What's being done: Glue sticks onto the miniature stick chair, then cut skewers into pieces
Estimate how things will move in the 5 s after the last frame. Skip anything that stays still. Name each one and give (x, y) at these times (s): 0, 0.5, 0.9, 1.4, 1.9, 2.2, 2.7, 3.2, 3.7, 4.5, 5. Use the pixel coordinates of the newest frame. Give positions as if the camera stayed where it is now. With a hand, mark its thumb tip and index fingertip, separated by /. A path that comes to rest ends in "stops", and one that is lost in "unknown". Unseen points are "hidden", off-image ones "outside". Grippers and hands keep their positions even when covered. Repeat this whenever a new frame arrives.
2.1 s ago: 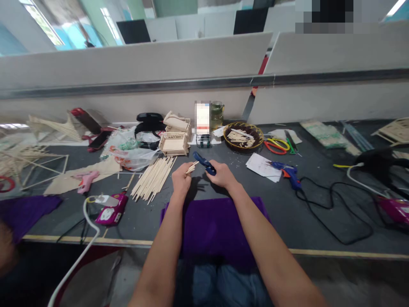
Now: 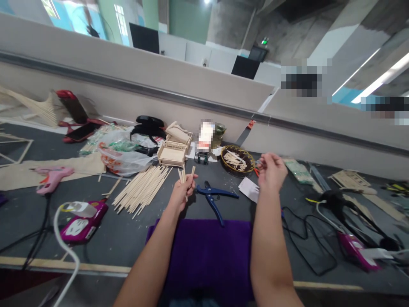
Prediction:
bunch of short wooden sticks: (186, 177) (189, 177) (190, 180) (196, 186) (197, 184) stops
left hand: (195, 174)/(197, 176) (198, 177)/(201, 180) (204, 183)/(199, 188) (205, 198)/(204, 192) (201, 192)/(202, 188) (202, 192)/(202, 188) (202, 193)/(204, 187) (202, 193)/(203, 189) (206, 193)/(204, 188) (206, 193)/(205, 183) (206, 192)/(206, 192)
right hand: (265, 153)/(267, 154) (326, 196)/(303, 172) (192, 178)/(186, 172) (192, 193)/(186, 192) (191, 188)/(187, 192) (193, 187)/(184, 189) (194, 187)/(185, 190) (195, 187)/(187, 191) (195, 187)/(189, 191) (196, 182)/(190, 187) (197, 177)/(191, 180)

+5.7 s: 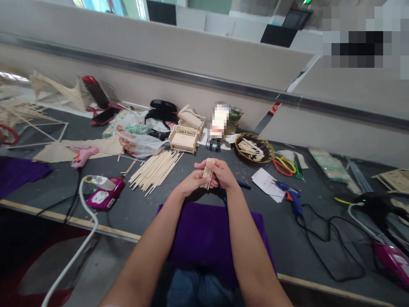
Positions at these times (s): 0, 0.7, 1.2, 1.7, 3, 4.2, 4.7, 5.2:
bunch of short wooden sticks: (208, 171) (208, 169) (207, 171) (213, 178) stops
left hand: (214, 180)/(216, 182) (213, 178)/(214, 174) (216, 176)/(215, 179) (215, 183)/(216, 188) (215, 184)/(214, 180) (216, 186)/(213, 185) (215, 185)/(212, 186) (217, 185)/(215, 184)
right hand: (207, 162)/(200, 166) (204, 172)/(197, 171) (206, 169)/(202, 174) (222, 175)/(218, 181) (206, 175)/(199, 173) (206, 178)/(200, 176) (207, 175)/(201, 175) (210, 169)/(206, 170)

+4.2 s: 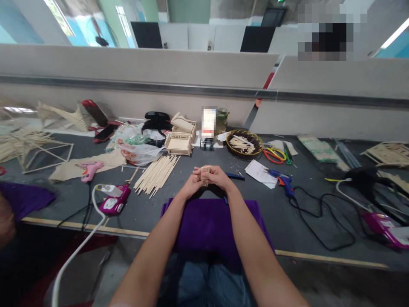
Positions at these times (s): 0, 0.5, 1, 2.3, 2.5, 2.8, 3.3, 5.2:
bunch of short wooden sticks: (205, 175) (204, 175) (205, 175) (222, 168) (224, 167) (221, 168) (215, 176) hidden
left hand: (211, 181)/(210, 181) (210, 180)/(209, 182) (211, 179)/(211, 180) (183, 175)/(183, 175) (164, 179)/(163, 179) (165, 182)/(165, 183) (183, 186)/(184, 185) (211, 296)/(218, 266)
right hand: (201, 174)/(196, 173) (201, 171)/(196, 173) (203, 166)/(201, 168) (232, 153)/(231, 157) (233, 154)/(232, 157) (230, 154)/(227, 158) (216, 157)/(215, 162) unknown

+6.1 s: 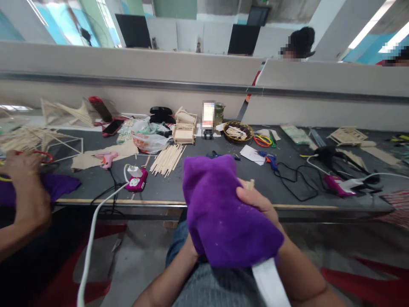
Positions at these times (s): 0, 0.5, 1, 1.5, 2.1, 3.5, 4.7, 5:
bunch of short wooden sticks: (250, 184) (257, 197) (237, 190) (208, 159) (199, 162) (196, 176) (205, 172) (205, 172)
folded purple cloth: (225, 213) (212, 199) (211, 196) (208, 187) stops
long wooden skewer: hidden hidden hidden hidden hidden (191, 150) (218, 144) (218, 142)
left hand: (196, 211)/(209, 217) (176, 195)/(166, 183) (197, 197)/(196, 183) (203, 148)/(204, 150) (179, 157)/(177, 158) (192, 145)/(190, 145) (183, 145)/(183, 145) (250, 174)/(250, 173)
right hand: (238, 191)/(217, 178) (255, 194)/(254, 188) (232, 195)/(228, 182) (202, 144)/(202, 150) (201, 165)/(198, 162) (203, 177)/(199, 178) (216, 142)/(217, 146) (214, 143)/(216, 147)

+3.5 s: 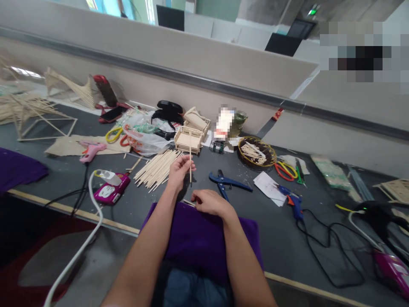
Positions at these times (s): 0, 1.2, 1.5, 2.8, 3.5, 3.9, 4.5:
bunch of short wooden sticks: (189, 203) (202, 201) stops
long wooden skewer: (190, 166) (229, 166) (229, 164) (209, 164) (208, 164) stops
left hand: (194, 160)/(191, 158) (183, 156)/(183, 156) (278, 255)/(275, 244) (211, 166)/(213, 167) (211, 173)/(212, 171) (211, 172)/(211, 170) (209, 166)/(208, 166)
right hand: (199, 205)/(193, 205) (227, 164)/(227, 168) (225, 164)/(225, 170) (210, 172)/(206, 174) (206, 178)/(203, 183) (205, 178)/(202, 182) (222, 200)/(231, 178)

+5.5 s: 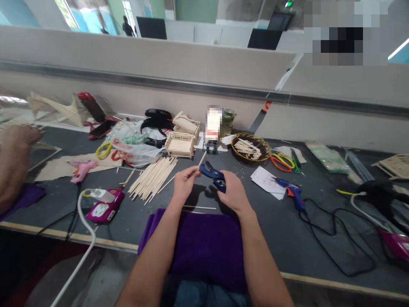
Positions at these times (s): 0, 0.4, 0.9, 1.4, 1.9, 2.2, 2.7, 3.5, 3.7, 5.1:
long wooden skewer: (199, 165) (205, 167) (207, 169) (208, 170) (207, 171) (207, 170) (211, 168) (209, 168) (208, 168) (201, 174)
left hand: (200, 172)/(202, 170) (199, 175)/(204, 177) (198, 176)/(204, 180) (197, 178)/(205, 178) (196, 179)/(203, 180) (198, 178)/(204, 179) (202, 177)/(207, 179) (201, 175)/(206, 176) (202, 175)/(206, 177) (200, 173)/(203, 179)
right hand: (221, 188)/(218, 174) (219, 189)/(216, 173) (218, 188)/(215, 173) (217, 187)/(213, 178) (212, 187)/(214, 181) (213, 187)/(214, 182) (213, 184)/(216, 183) (208, 183)/(212, 187) stops

